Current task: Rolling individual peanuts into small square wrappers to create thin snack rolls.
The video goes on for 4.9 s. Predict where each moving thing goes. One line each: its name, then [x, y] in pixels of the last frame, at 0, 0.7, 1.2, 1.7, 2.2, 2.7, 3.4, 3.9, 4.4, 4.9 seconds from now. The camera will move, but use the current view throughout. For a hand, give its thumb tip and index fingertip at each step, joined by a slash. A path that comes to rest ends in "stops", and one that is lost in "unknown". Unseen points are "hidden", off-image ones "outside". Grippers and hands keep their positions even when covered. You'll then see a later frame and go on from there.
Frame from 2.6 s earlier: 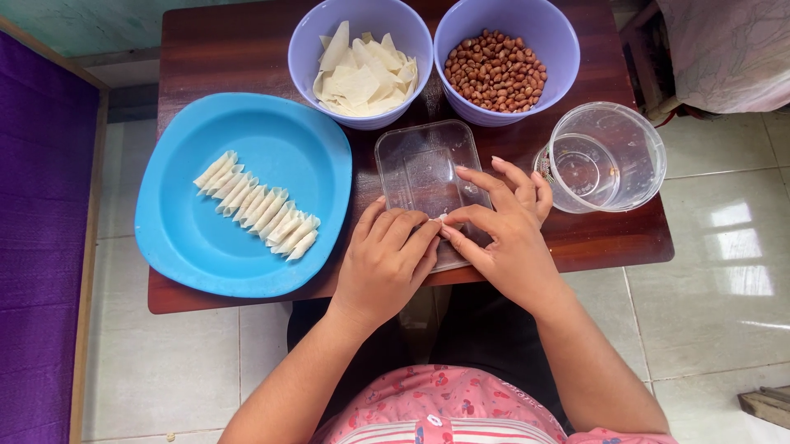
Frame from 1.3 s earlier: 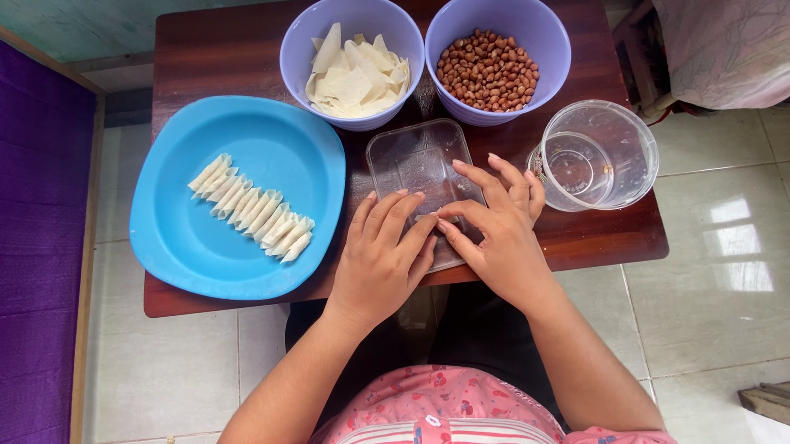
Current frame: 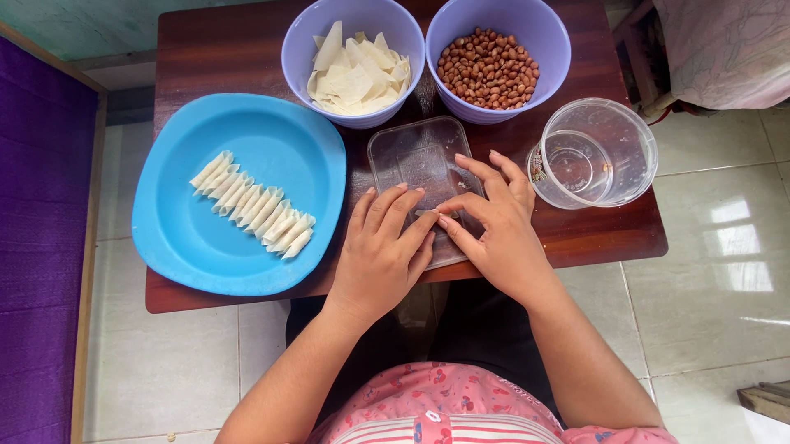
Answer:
thin rolled wrapper snack: [437, 213] [442, 216] [437, 216] [438, 217] [437, 223] [439, 225] [434, 230] [433, 227] [435, 230] [432, 241]
left hand: [431, 235]/[434, 217] [429, 234]/[431, 215] [423, 231]/[427, 207] [428, 233]/[424, 210] [432, 236]/[435, 206] [434, 234]/[429, 222] [438, 239]/[432, 225] [436, 235]/[430, 225] [435, 240]/[433, 225] [440, 248]/[433, 220]
right hand: [441, 220]/[441, 213] [439, 222]/[439, 204] [437, 226]/[439, 199] [438, 221]/[436, 207] [441, 226]/[438, 219] [442, 230]/[441, 212] [443, 234]/[440, 225] [442, 236]/[443, 230] [442, 241]/[441, 232] [444, 245]/[440, 238]

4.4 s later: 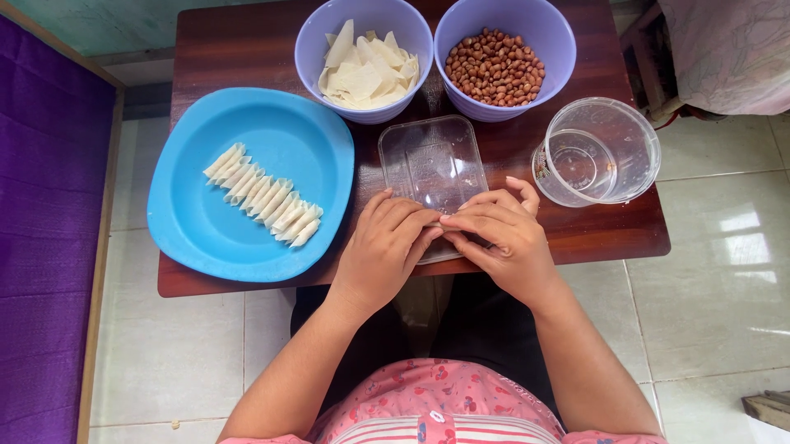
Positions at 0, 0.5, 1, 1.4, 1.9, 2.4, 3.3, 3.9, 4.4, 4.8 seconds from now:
thin rolled wrapper snack: [439, 223] [436, 232] [286, 215] [278, 208] [277, 215] [275, 202] [275, 202] hidden hidden hidden
small square pastry wrapper: hidden hidden hidden hidden hidden hidden hidden [365, 67] [341, 48] [348, 45]
left hand: [439, 232]/[438, 218] [444, 238]/[438, 211] [280, 224]/[270, 213] [265, 216]/[262, 215] [263, 220]/[261, 223] [255, 225]/[245, 214] [433, 202]/[432, 192] [339, 83]/[342, 88] [330, 51]/[321, 26] [313, 56]/[333, 58]
right hand: [446, 233]/[446, 224] [448, 235]/[444, 228] [285, 223]/[283, 214] [277, 211]/[278, 203] [276, 216]/[273, 209] [290, 203]/[282, 192] [455, 175]/[448, 168] [369, 98]/[395, 81] [394, 64]/[372, 64] [370, 47]/[356, 39]

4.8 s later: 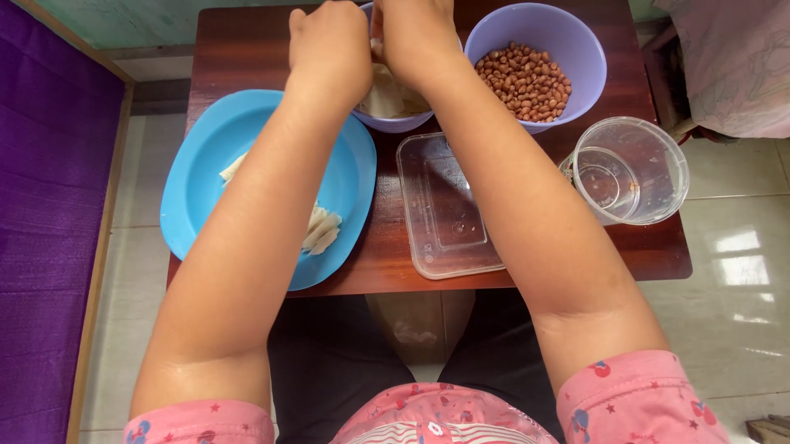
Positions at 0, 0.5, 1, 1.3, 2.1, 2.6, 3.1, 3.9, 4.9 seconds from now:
small square pastry wrapper: [375, 49] [437, 159] [479, 214] [479, 222] [475, 214] [477, 216] [471, 213] [472, 216] [476, 208]
clear rectangular plastic lid: [454, 203] [454, 203] [454, 203] [454, 203] [454, 203] [454, 203] [454, 203] [458, 199] [463, 190]
left hand: [339, 59]/[358, 62] [442, 175]/[455, 153] [480, 223]/[478, 184] [465, 222]/[466, 224] [452, 220]/[451, 230] [464, 214]/[468, 178] [456, 223]/[468, 203] [468, 221]/[459, 207] [464, 208]/[468, 180]
right hand: [399, 53]/[385, 43] [447, 167]/[464, 160] [485, 229]/[493, 201] [484, 222]/[488, 219] [491, 222]/[490, 216] [492, 215]/[485, 208] [479, 217]/[487, 179] [487, 211]/[476, 206] [488, 214]/[482, 193]

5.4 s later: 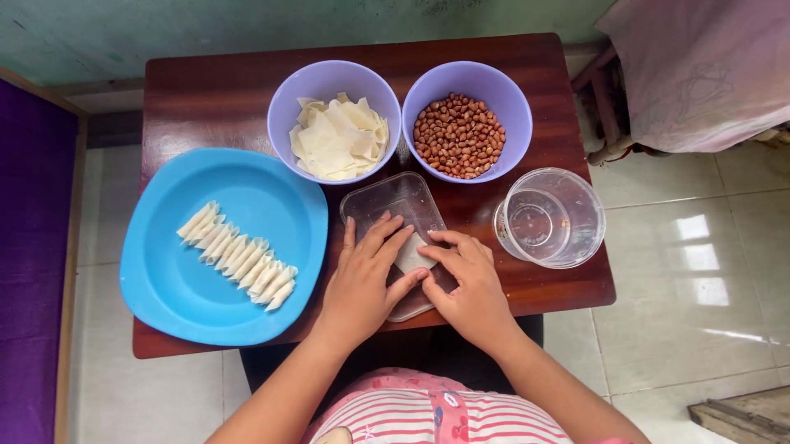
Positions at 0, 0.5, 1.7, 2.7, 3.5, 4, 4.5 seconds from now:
small square pastry wrapper: [415, 255] [415, 255] [423, 258] [406, 244] [401, 229] stops
left hand: [425, 275]/[410, 231] [420, 278]/[412, 225] [412, 284]/[407, 225] [407, 276]/[388, 220] [394, 255]/[397, 231] [394, 261]/[394, 225] [400, 261]/[398, 233]
right hand: [424, 274]/[419, 249] [429, 267]/[416, 255] [464, 147]/[455, 143] [419, 263]/[417, 256] [407, 247]/[404, 244] [407, 246]/[404, 233] [408, 246]/[403, 243]

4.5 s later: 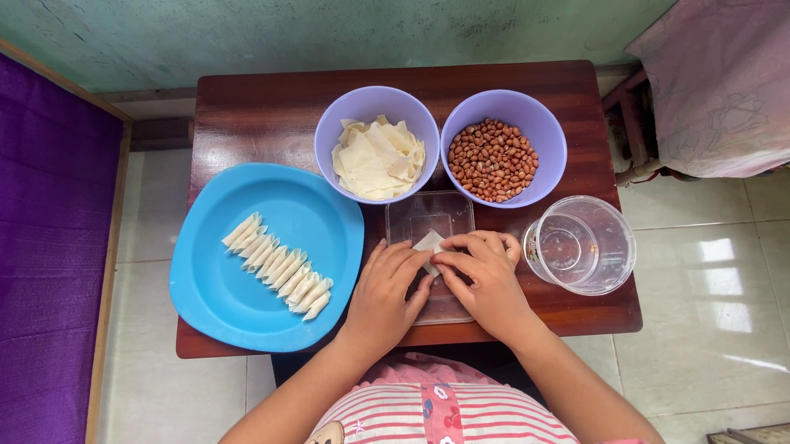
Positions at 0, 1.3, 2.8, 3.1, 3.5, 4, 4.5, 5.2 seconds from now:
left hand: [431, 278]/[431, 252] [427, 275]/[428, 256] [426, 275]/[429, 261] [424, 275]/[435, 254] [427, 275]/[433, 255] [427, 276]/[431, 268] stops

